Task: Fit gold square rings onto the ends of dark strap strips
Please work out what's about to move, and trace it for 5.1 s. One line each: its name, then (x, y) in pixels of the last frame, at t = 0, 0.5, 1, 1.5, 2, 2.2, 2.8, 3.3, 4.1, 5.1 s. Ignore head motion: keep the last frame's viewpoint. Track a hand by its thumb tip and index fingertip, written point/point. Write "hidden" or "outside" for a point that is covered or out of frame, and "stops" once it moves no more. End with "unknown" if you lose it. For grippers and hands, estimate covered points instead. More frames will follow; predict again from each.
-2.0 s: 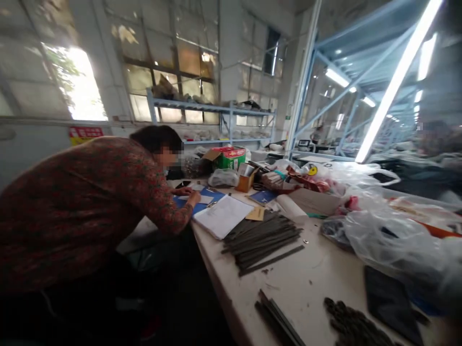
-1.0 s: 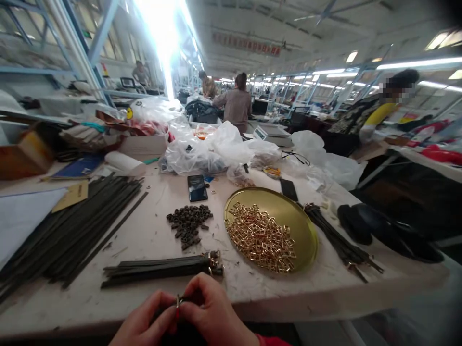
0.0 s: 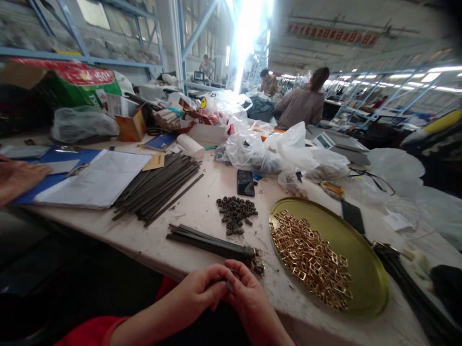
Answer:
dark strap strip: (219, 282) (214, 252) (223, 252) (221, 270) (218, 275) (218, 271) (219, 280) (216, 298) (217, 292) (225, 304)
gold square ring: (229, 284) (228, 279) (228, 275) (227, 271) (230, 272) (237, 266) (228, 280) (235, 296) (225, 290) (239, 303)
small dark keeper loop: hidden (240, 231) (230, 251) (225, 268) (223, 273) (226, 268) (223, 280) (222, 284) (220, 291) (230, 306)
left hand: (228, 285)/(232, 287) (221, 252)/(217, 258) (225, 259)/(229, 259) (223, 276)/(232, 259) (220, 268)/(219, 264) (227, 274)/(224, 271) (223, 281)/(215, 285) (222, 302)/(217, 312) (223, 293)/(220, 292) (230, 316)/(228, 330)
right hand: (230, 276)/(227, 267) (244, 232)/(243, 232) (228, 258)/(231, 253) (232, 272)/(227, 260) (227, 272)/(226, 259) (229, 267)/(230, 258) (236, 275)/(230, 268) (226, 297)/(225, 299) (228, 279)/(230, 290) (236, 310)/(228, 300)

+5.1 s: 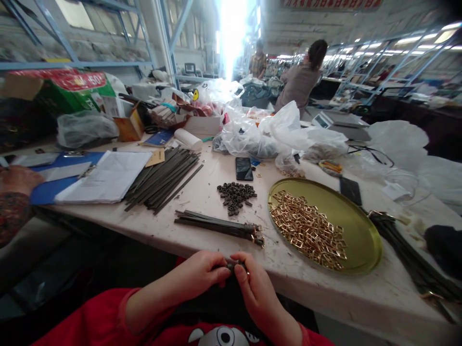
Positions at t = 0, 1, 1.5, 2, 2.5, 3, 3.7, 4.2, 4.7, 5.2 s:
dark strap strip: (228, 264) (212, 223) (208, 227) stops
gold square ring: (240, 264) (244, 246) (246, 239) stops
dark strap strip: (178, 189) (192, 173) (225, 254) (217, 221) (217, 219) (225, 234) (231, 240) (230, 240) (232, 247) (233, 248)
small dark keeper loop: hidden hidden hidden hidden (252, 193) (251, 230) (249, 231) (245, 235) (243, 245) (242, 246)
left hand: (232, 271)/(231, 282) (193, 179)/(190, 178) (215, 261)/(223, 264) (219, 223)/(221, 228) (219, 224)/(225, 223) (224, 241)/(232, 243) (229, 248)/(237, 251) (225, 245)/(221, 260) (227, 250)/(221, 265) (226, 252)/(224, 266)
right hand: (237, 267)/(230, 261) (239, 232)/(235, 220) (249, 235)/(248, 240) (259, 193)/(256, 193) (256, 194)/(256, 195) (252, 230)/(251, 228) (250, 233)/(250, 227) (248, 235)/(247, 231) (245, 245)/(245, 240) (243, 246)/(242, 241)

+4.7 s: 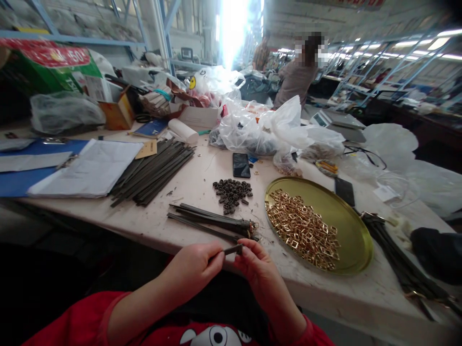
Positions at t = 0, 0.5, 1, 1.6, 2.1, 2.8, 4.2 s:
dark strap strip: (228, 252) (229, 252) (229, 254) (232, 262) (234, 258) (232, 246) (222, 233)
small dark keeper loop: (240, 249) (238, 250) (239, 251) (239, 259) hidden hidden hidden
gold square ring: hidden hidden hidden hidden hidden (272, 207) (228, 235)
left hand: (223, 255)/(216, 271) (222, 256)/(218, 270) (223, 258)/(219, 272) (227, 266)/(223, 278) (233, 264)/(227, 277) (224, 249)/(224, 258) (227, 241)/(222, 248)
right hand: (242, 250)/(242, 244) (241, 250)/(239, 245) (243, 252)/(241, 246) (245, 260)/(242, 253) (246, 255)/(244, 251) (274, 209)/(271, 212) (230, 237)/(228, 238)

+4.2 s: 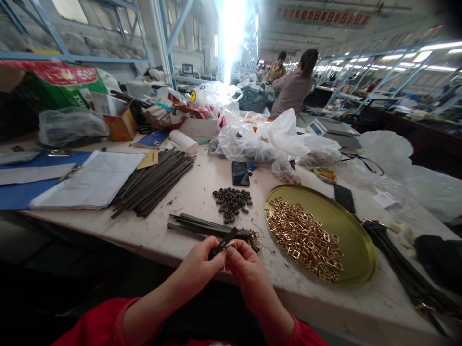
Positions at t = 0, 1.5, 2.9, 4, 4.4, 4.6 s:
dark strap strip: (222, 244) (227, 253) (220, 270) (224, 264) (221, 267) (226, 269)
gold square ring: (228, 246) (223, 257) (224, 268) (228, 259) (228, 266) (232, 268)
left hand: (228, 252)/(223, 260) (222, 261)/(226, 264) (223, 270)/(220, 278) (226, 260)/(232, 264) (220, 269)/(226, 252) (226, 272)/(237, 263)
right hand: (231, 248)/(228, 249) (225, 259)/(224, 252) (228, 272)/(230, 276) (234, 272)/(227, 259) (233, 264)/(229, 256) (233, 261)/(231, 250)

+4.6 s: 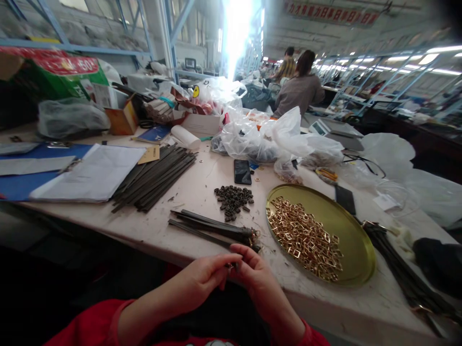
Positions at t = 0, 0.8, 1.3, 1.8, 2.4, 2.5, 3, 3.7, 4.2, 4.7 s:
dark strap strip: (228, 266) (217, 238) (221, 233) (223, 233) (223, 239) (223, 239) (223, 245) (219, 255) (222, 262) (223, 269)
gold square ring: (234, 265) (221, 237) hidden hidden hidden hidden (227, 241) (224, 249) (231, 261) (231, 267)
small dark keeper loop: hidden (252, 199) (243, 208) (230, 232) (227, 238) (227, 238) (226, 244) (222, 253) (225, 261) (225, 269)
left hand: (228, 269)/(239, 260) (222, 238)/(219, 244) (225, 234)/(222, 238) (224, 234)/(225, 238) (223, 240)/(226, 243) (224, 241)/(227, 244) (220, 249)/(227, 234) (222, 253)/(224, 239) (227, 263)/(221, 264) (225, 271)/(216, 270)
right hand: (235, 259)/(233, 247) (254, 201)/(251, 199) (241, 211)/(245, 213) (233, 233)/(237, 231) (229, 240)/(230, 237) (228, 242)/(230, 238) (234, 247)/(226, 242) (225, 255)/(221, 243) (226, 265)/(227, 250) (224, 272)/(224, 259)

